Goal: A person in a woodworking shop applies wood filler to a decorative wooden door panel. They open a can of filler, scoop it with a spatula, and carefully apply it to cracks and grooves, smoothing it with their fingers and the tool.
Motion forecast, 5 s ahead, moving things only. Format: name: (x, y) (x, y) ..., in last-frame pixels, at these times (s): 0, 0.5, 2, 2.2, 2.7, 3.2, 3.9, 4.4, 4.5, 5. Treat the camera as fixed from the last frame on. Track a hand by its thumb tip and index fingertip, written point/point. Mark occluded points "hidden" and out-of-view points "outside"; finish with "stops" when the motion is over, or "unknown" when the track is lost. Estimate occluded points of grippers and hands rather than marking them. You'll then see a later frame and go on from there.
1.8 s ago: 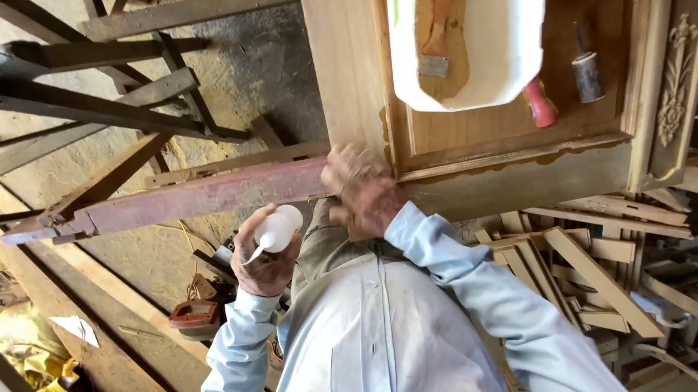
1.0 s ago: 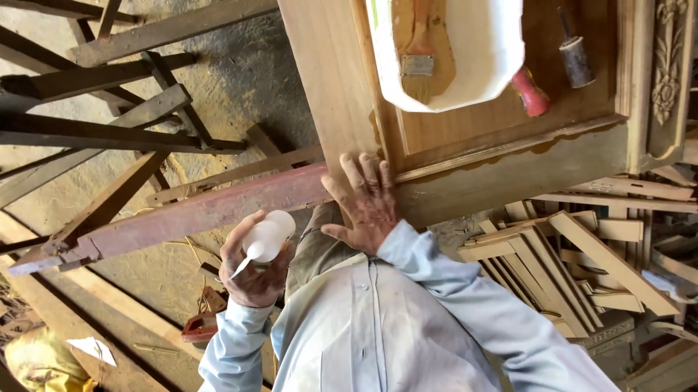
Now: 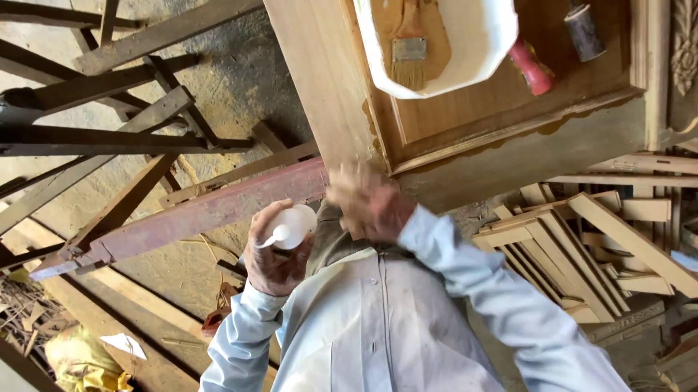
small white squeeze bottle: (291, 226) (276, 231) (295, 234) (296, 232) (287, 221) (266, 221) (272, 205) (254, 203) (264, 211) (409, 216)
white plastic tub with a brush: (436, 39) (436, 39) (436, 39) (436, 39) (436, 39) (436, 39) (436, 39) outside outside outside
left hand: (312, 233)/(280, 205) (301, 236)/(267, 208) (316, 241)/(284, 208) (319, 237)/(287, 204) (308, 228)/(274, 199) (291, 227)/(252, 200) (295, 216)/(254, 183) (283, 210)/(235, 179) (291, 220)/(239, 182) (430, 235)/(412, 185)
right hand: (336, 225)/(323, 195) (373, 242)/(371, 203) (328, 207)/(331, 158) (353, 230)/(348, 188) (327, 195)/(319, 157) (321, 218)/(309, 189) (320, 218)/(314, 186) (447, 68)/(448, 60) (463, 80)/(469, 47) (679, 364)/outside

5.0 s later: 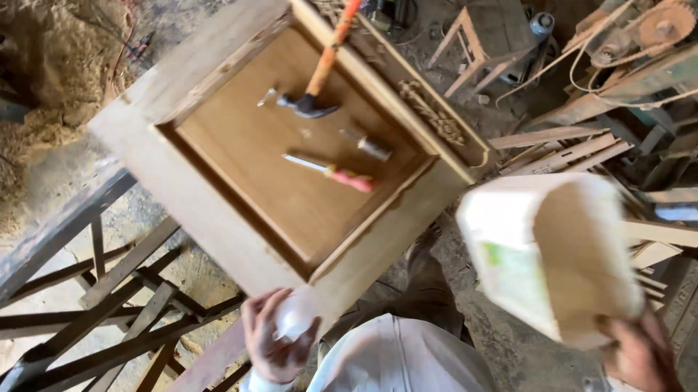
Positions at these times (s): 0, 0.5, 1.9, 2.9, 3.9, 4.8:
small white squeeze bottle: (294, 315) (560, 240) (491, 26) outside outside (217, 11)
white plastic tub with a brush: (551, 256) (627, 189) (483, 11) outside outside outside
left hand: (320, 320)/(285, 294) (606, 227)/(582, 192) (495, 21)/(477, 7) outside outside outside
right hand: (606, 330)/(610, 293) (654, 239)/(658, 208) outside outside outside outside

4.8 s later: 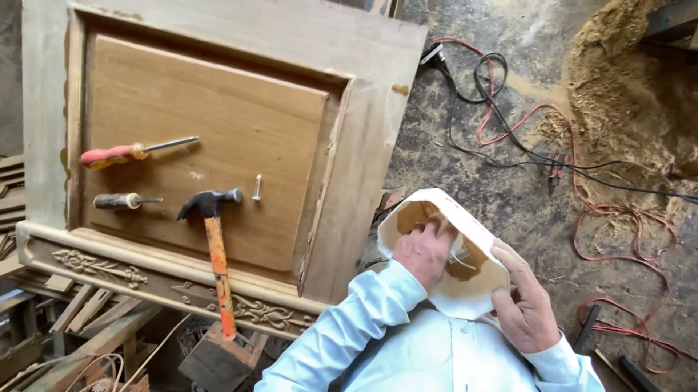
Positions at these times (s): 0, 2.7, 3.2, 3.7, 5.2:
small white squeeze bottle: (453, 246) hidden outside stops
white plastic tub with a brush: (447, 250) hidden outside stops
left hand: (435, 258)/(450, 228) (482, 158)/(484, 138) (583, 45)/(597, 25) outside outside

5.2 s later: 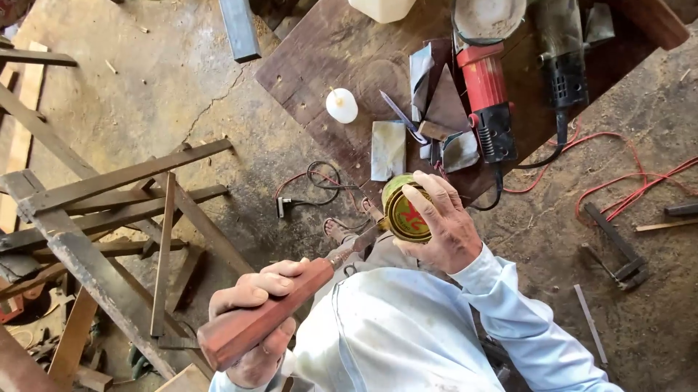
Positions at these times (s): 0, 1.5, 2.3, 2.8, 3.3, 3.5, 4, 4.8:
left hand: (275, 337)/(259, 302) (270, 308)/(263, 276) (283, 305)/(284, 269) (278, 305)/(280, 261) (285, 319)/(281, 278) (285, 317)/(280, 278) (284, 316)/(274, 278) (279, 318)/(277, 271)
right hand: (394, 237)/(406, 189) (397, 236)/(419, 177) (391, 235)/(416, 180) (386, 235)/(412, 180) (392, 240)/(413, 177) (384, 243)/(413, 170) (383, 235)/(412, 174) (377, 236)/(411, 174)

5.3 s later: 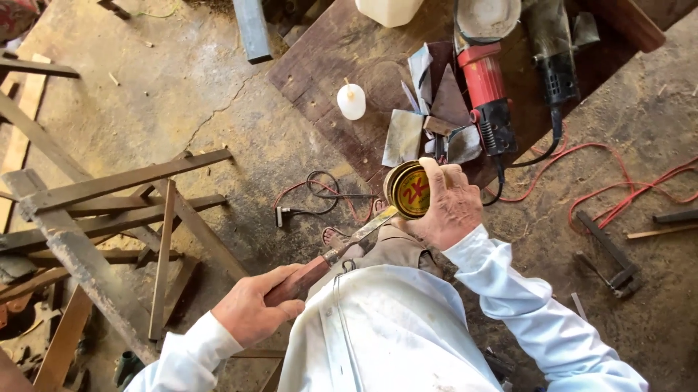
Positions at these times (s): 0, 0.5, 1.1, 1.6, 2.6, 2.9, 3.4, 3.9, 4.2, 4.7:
yellow-green tin can: (409, 188) (410, 194) (404, 191) (411, 190) (407, 183) (386, 182) (376, 171) (391, 175) (393, 180) (401, 178)
round can lid marked 2K: (413, 191) (414, 196) (408, 194) (449, 111) (386, 99) stops
wooden-handled chisel: (325, 261) (325, 264) (331, 274) (287, 265) (310, 290) (292, 282) (279, 287) (300, 282) (333, 256) (374, 181)
left hand: (298, 307)/(309, 268) (294, 307)/(292, 262) (306, 319)/(316, 277) (285, 317)/(274, 276) (283, 337)/(277, 298) (260, 333)/(256, 296) (256, 346)/(241, 307) (270, 346)/(258, 303) (301, 309)/(304, 289) (391, 200)/(389, 200)
right hand: (396, 223)/(423, 161) (401, 225)/(412, 165) (406, 227)/(411, 162) (463, 112)/(437, 93) (406, 219)/(415, 168) (379, 226)/(390, 166) (382, 212)/(380, 154) (401, 220)/(394, 155) (396, 220)/(405, 161) (405, 210)/(415, 158)

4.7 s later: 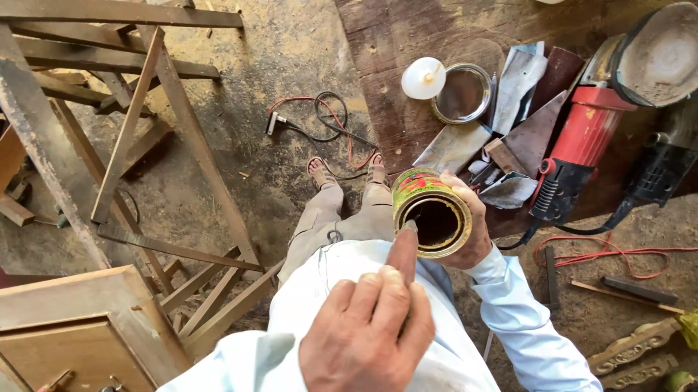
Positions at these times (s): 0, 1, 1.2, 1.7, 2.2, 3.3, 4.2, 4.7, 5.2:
wooden-handled chisel: (406, 245) (420, 249) (416, 258) (399, 236) (402, 252) (397, 248) (408, 258) (408, 258) (360, 243)
left hand: (416, 282)/(414, 286) (409, 299)/(421, 269) (405, 304)/(419, 276) (398, 266)/(388, 232) (388, 296)/(395, 255) (385, 285)/(391, 247) (400, 309)/(419, 281) (399, 310)/(420, 288) (351, 265)/(376, 239)
right hand: (412, 235)/(455, 192) (417, 239)/(452, 192) (415, 242)/(453, 193) (405, 237)/(451, 194) (405, 238)/(448, 195) (405, 232)/(448, 190) (409, 232)/(448, 190) (406, 239)/(436, 195) (398, 244)/(441, 194)

